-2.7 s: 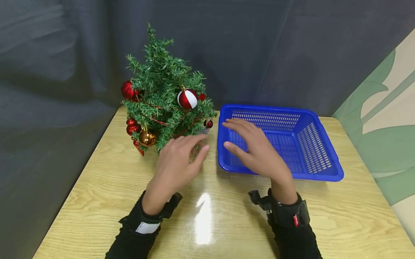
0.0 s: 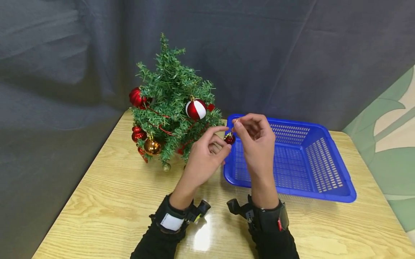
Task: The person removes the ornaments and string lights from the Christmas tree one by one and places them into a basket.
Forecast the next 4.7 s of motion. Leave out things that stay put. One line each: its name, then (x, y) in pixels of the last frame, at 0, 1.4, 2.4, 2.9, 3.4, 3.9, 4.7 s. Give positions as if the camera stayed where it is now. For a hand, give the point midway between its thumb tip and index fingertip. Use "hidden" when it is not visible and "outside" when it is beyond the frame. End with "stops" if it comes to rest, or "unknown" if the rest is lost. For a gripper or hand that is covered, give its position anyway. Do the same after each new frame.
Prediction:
small dark red bauble: (230, 139) (234, 159) (233, 159) (241, 156) (276, 163) (280, 167) (272, 171)
left hand: (235, 137) (242, 160) (242, 160) (241, 157) (223, 144) (221, 143) (218, 141)
right hand: (244, 121) (260, 156) (256, 156) (251, 154) (283, 160) (285, 165) (281, 168)

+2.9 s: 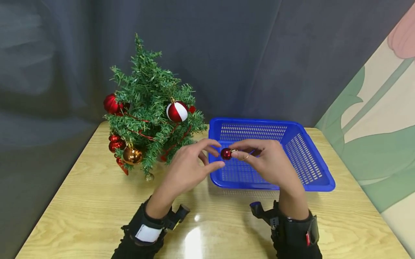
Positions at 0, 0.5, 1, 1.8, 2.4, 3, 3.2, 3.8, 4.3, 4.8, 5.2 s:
small dark red bauble: (226, 153) (261, 159) (264, 164) (257, 169) (257, 169) (249, 175) stops
left hand: (227, 156) (207, 144) (205, 143) (202, 142) (202, 143) (201, 142) (199, 141) (169, 123) (178, 117) stops
right hand: (236, 153) (267, 156) (269, 161) (266, 165) (267, 164) (265, 153) (259, 148) (217, 129) (193, 118) stops

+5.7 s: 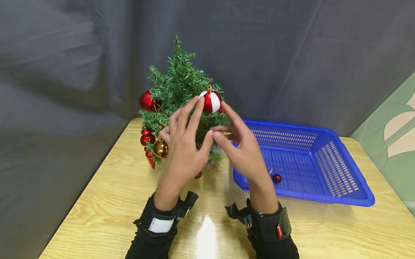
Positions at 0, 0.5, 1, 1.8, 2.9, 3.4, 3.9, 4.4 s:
red and white striped bauble: (210, 101) (216, 104) (223, 106) (213, 121) (215, 124) (214, 125) (229, 132) (227, 132)
left hand: (212, 115) (218, 117) (225, 121) (222, 122) (225, 124) (225, 125) (237, 133) (237, 133)
right hand: (222, 118) (226, 119) (233, 118) (234, 122) (234, 126) (248, 124) (243, 129) (240, 134)

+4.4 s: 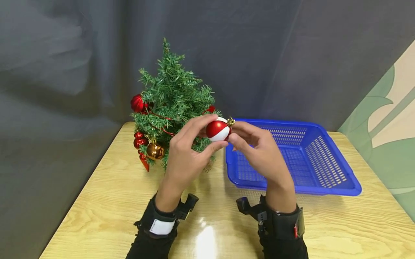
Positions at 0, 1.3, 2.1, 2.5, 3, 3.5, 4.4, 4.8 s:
red and white striped bauble: (218, 130) (238, 132) (274, 137) (284, 149) (281, 156) (277, 163) (277, 167) (277, 166)
left hand: (227, 131) (220, 128) (207, 125) (198, 123) (202, 125) stops
right hand: (231, 131) (239, 130) (273, 136) (284, 149) (282, 156) (280, 163) (281, 167) (281, 167)

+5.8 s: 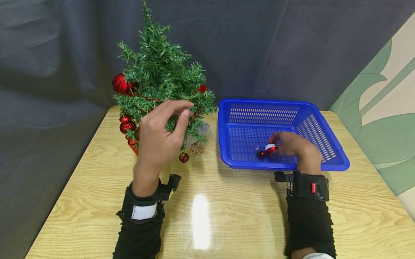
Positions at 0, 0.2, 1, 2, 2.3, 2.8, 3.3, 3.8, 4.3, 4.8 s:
red and white striped bauble: (271, 149) (271, 150) (285, 160) stops
gold pine cone ornament: (197, 148) (197, 148) (197, 148) (197, 148) (197, 148) (200, 149) (200, 148) (202, 146) (205, 147) (208, 145)
left hand: (195, 109) (195, 109) (193, 112) (197, 142) (200, 141) (203, 138) (203, 140) (203, 138) (207, 134) (212, 132)
right hand: (274, 149) (274, 149) (272, 135) (211, 141) (206, 141) (206, 139) (208, 140) (211, 137) (214, 136) (220, 135)

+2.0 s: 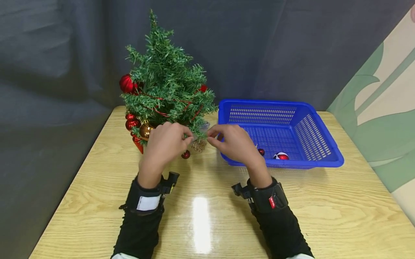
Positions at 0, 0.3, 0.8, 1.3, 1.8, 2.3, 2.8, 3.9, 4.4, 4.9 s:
gold pine cone ornament: (199, 145) (199, 145) (200, 145) (201, 143) (203, 142) (205, 142) (208, 139) (211, 139) (212, 141) (212, 144)
left hand: (198, 139) (201, 138) (204, 135) (203, 137) (204, 134) (208, 131) (212, 129) (214, 129) (218, 132) (222, 134)
right hand: (211, 138) (206, 138) (206, 136) (209, 137) (211, 134) (214, 133) (220, 132) (220, 135) (218, 133) (219, 136)

